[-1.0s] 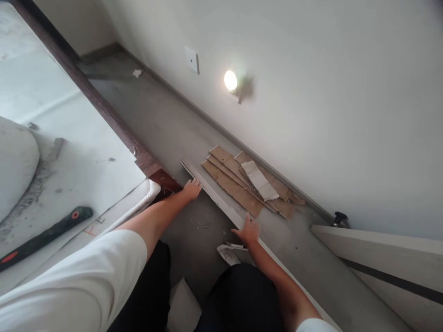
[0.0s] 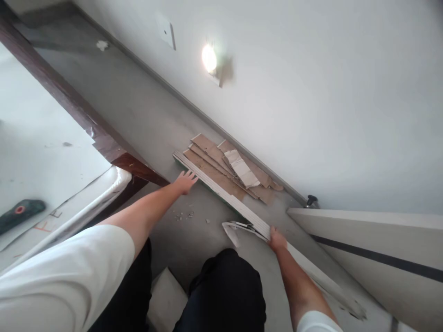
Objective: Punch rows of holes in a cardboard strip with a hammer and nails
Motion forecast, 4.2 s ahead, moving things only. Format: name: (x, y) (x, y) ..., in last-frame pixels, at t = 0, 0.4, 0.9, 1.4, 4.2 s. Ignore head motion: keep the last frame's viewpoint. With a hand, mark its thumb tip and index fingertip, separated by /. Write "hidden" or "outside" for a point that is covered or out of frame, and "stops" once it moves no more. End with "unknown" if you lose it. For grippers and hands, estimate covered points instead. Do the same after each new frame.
long white cardboard strip: (267, 232) (255, 225) (241, 217) (244, 207) (211, 193)
brown cardboard strip with green back: hidden (214, 193) (208, 186) (208, 188) hidden
right hand: (271, 241)/(269, 232) (255, 229)/(261, 209) (227, 209)/(230, 190) (228, 209)/(230, 190) unknown

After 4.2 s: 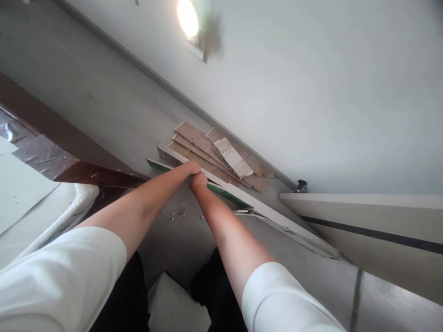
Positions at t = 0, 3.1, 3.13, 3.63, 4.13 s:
brown cardboard strip with green back: hidden (242, 217) (239, 217) (196, 205) (192, 202)

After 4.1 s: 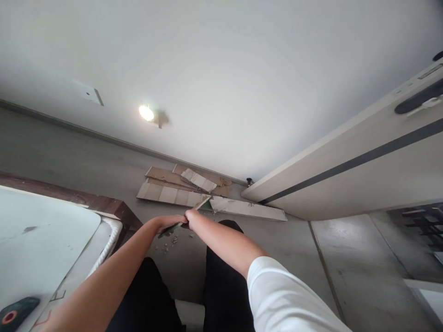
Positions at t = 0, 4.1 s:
brown cardboard strip with green back: (187, 216) (183, 202)
left hand: (188, 220)/(184, 225) (175, 210)/(178, 211)

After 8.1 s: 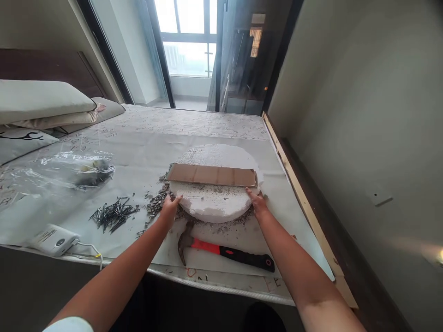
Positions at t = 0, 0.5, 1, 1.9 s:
brown cardboard strip with green back: (213, 175) (206, 183) (197, 194) (188, 198)
round white foam block: (215, 187) (210, 194) (203, 203) (188, 211)
red and black claw hammer: (223, 251) (223, 251) (223, 251) (231, 244)

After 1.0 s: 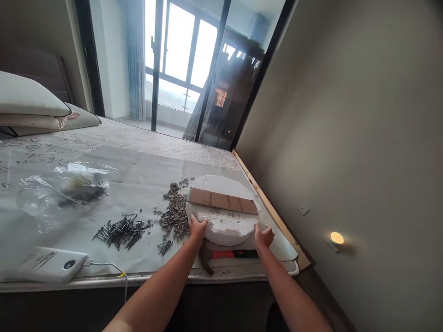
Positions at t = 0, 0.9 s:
red and black claw hammer: (229, 255) (240, 246)
left hand: (206, 220)/(192, 213) (204, 232)/(198, 215)
right hand: (258, 226)/(259, 225) (242, 255)/(241, 246)

